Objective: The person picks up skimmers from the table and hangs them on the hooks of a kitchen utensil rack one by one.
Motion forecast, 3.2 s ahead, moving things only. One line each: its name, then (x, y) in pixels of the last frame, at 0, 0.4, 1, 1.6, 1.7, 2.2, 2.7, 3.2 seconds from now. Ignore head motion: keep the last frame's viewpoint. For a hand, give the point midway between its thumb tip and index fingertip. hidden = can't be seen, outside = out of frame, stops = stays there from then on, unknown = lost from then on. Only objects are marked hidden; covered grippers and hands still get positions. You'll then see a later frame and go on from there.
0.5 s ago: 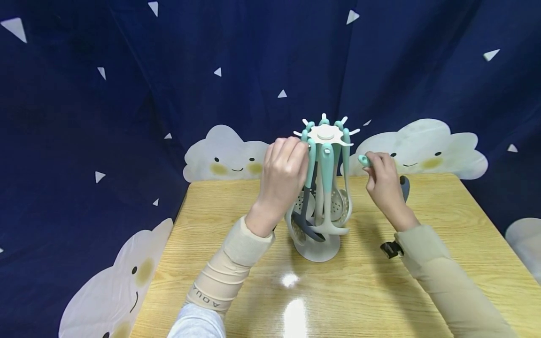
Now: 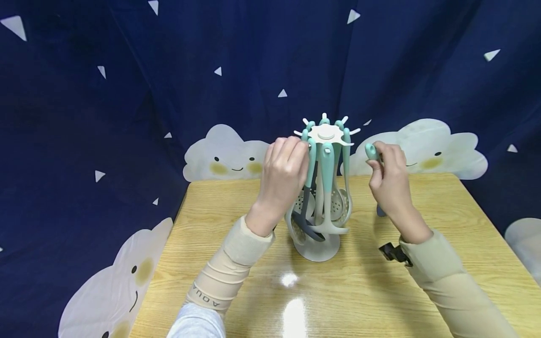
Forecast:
dark gray skimmer with teal handle: (381, 210) (374, 213) (370, 223) (367, 230) (366, 231) (358, 228) (353, 225) hidden
right hand: (371, 152) (372, 149) (362, 151) (353, 155) (352, 155) (347, 155) (346, 155) unknown

